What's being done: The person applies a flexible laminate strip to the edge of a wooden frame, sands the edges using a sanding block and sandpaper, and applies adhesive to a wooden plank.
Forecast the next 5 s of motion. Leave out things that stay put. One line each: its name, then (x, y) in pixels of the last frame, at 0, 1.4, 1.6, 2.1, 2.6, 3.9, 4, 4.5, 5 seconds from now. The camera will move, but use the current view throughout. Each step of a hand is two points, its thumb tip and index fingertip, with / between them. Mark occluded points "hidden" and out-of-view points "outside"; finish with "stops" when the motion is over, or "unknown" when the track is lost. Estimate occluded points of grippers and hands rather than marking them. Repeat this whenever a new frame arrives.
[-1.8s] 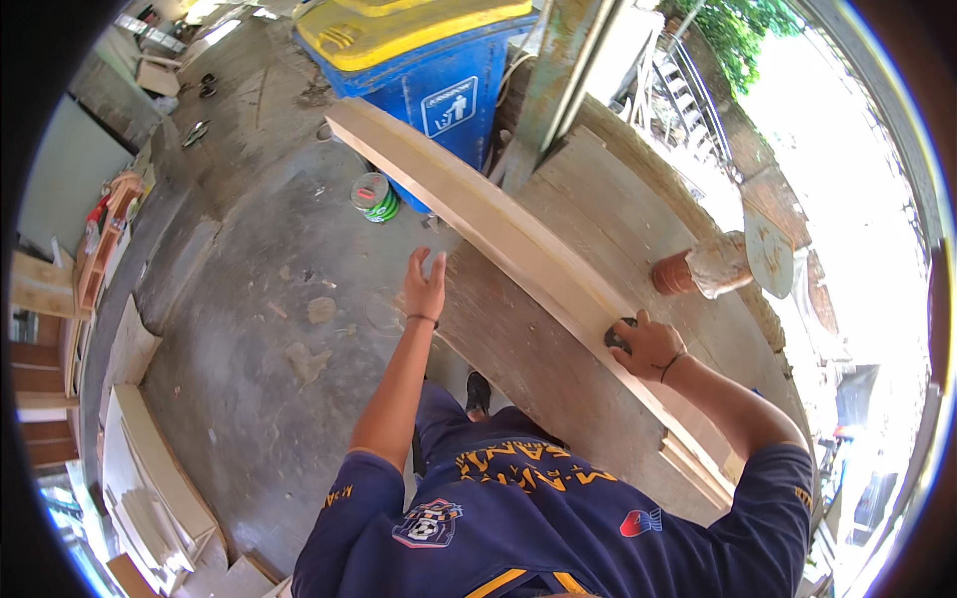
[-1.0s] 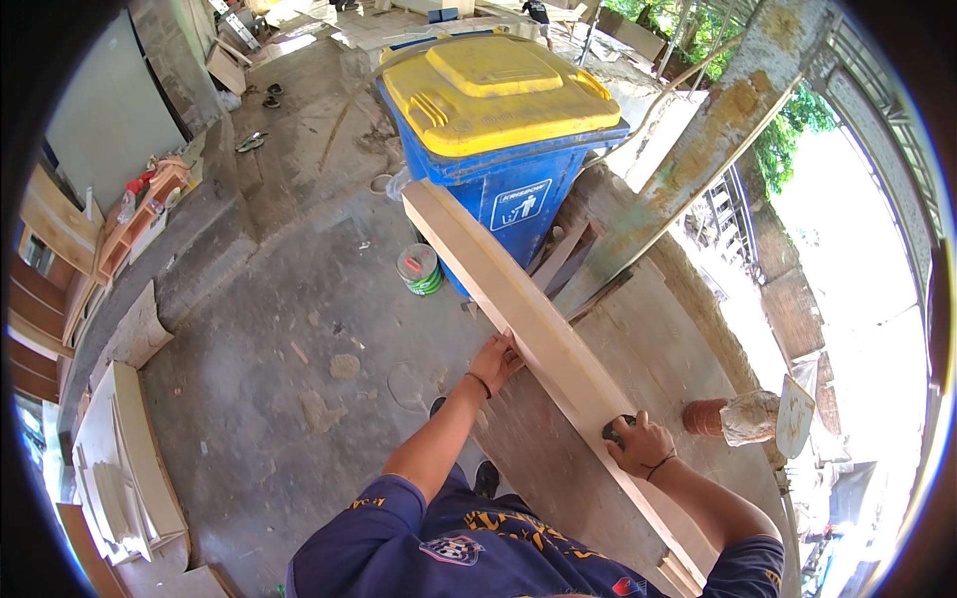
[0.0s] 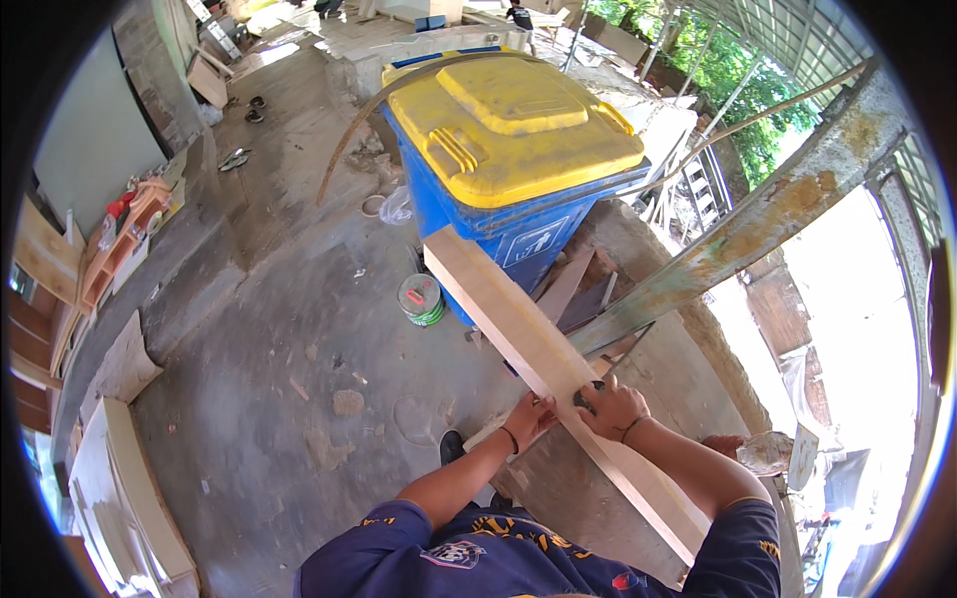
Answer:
black sanding block: (589, 396) (561, 351) (531, 316) (470, 240) (468, 275) (399, 203) stops
left hand: (551, 395)/(550, 393) (445, 284)/(463, 282) (446, 286)/(465, 284) (452, 287)/(472, 285) (441, 276)/(465, 282) (445, 265)/(462, 262) stops
right hand: (581, 413)/(586, 393) (572, 422)/(580, 406) (550, 399)/(553, 383) (498, 342)/(501, 325) (513, 360)/(520, 339) (447, 284)/(456, 269) (445, 287)/(457, 272) (446, 293)/(455, 272) (440, 287)/(449, 262)

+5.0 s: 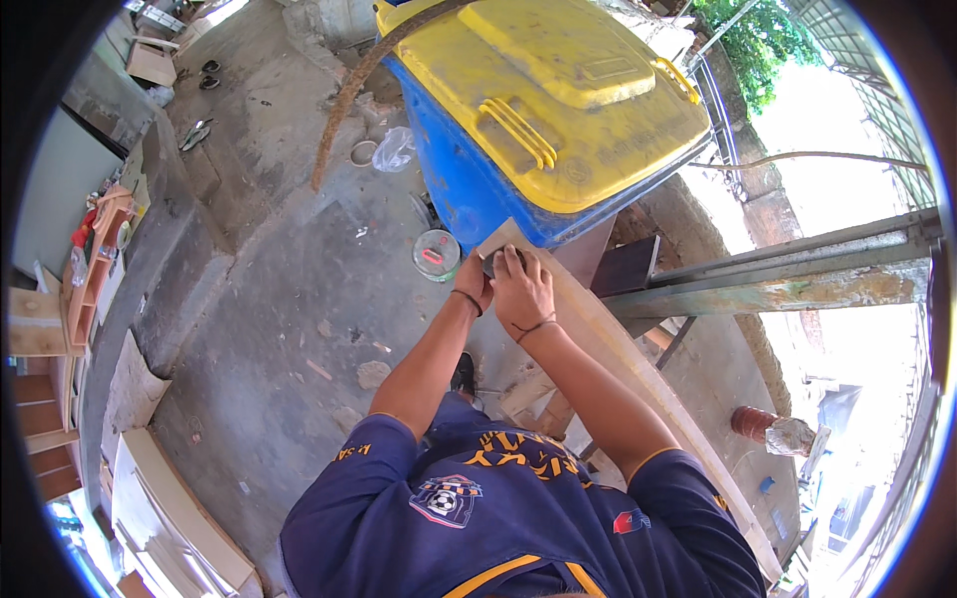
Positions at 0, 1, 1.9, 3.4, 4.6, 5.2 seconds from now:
black sanding block: (498, 262) (565, 332) (722, 493) (689, 524) stops
long flexible wood-grain laminate strip: (383, 48) hidden hidden (430, 142) outside outside
left hand: (481, 243)/(500, 240) (458, 241)/(474, 251) (286, 275)/(310, 277) (337, 326)/(317, 303) (498, 528)/(512, 524) outside
right hand: (495, 285)/(502, 255) (576, 320)/(574, 300) (718, 479)/(735, 482) (389, 122)/(367, 121) outside outside

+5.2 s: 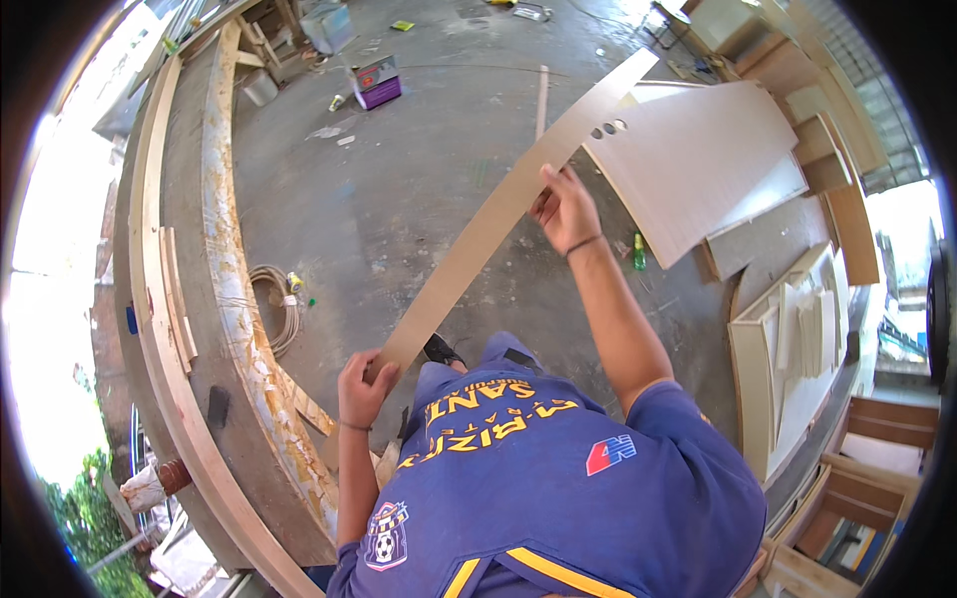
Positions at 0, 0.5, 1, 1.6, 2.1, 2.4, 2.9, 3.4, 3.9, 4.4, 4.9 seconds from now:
long flexible wood-grain laminate strip: (516, 194) (488, 127) (350, 80) (239, 132) (182, 138) (159, 175) (149, 188) (122, 208) (125, 233) stops
left hand: (393, 366)/(381, 355) (356, 273)/(348, 272) (317, 262)/(321, 265) (187, 209)/(194, 201) (150, 193)/(156, 187) (135, 235)/(139, 228) (124, 272)/(131, 270) (140, 297)/(144, 292) (150, 309)/(164, 318) stops
right hand: (546, 168)/(541, 164) (536, 79)/(525, 74) (403, 21)/(401, 19) (277, 77)/(275, 89) (246, 108)/(216, 117) (224, 128)/(190, 138) (183, 128)/(170, 146) (134, 120)/(117, 147) (119, 150)/(106, 177) stops

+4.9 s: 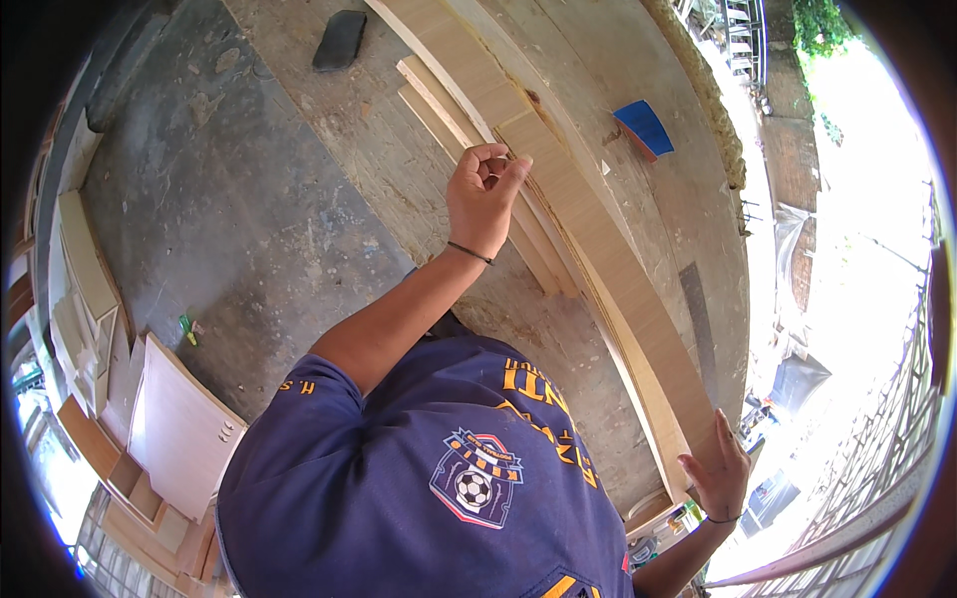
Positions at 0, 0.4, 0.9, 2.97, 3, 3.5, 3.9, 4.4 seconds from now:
left hand: (526, 163)/(506, 150) (532, 166)/(510, 153) (526, 161)/(506, 148) (507, 121)/(466, 100) (506, 121)/(466, 99) (511, 132)/(465, 100) (505, 118)/(465, 88) (540, 212)/(566, 193)
right hand: (681, 460)/(721, 412) (683, 461)/(723, 412) (684, 457)/(722, 409) (676, 452)/(716, 405) (676, 452)/(716, 405) (673, 449)/(711, 402) (667, 439)/(706, 392) (659, 430)/(693, 383)

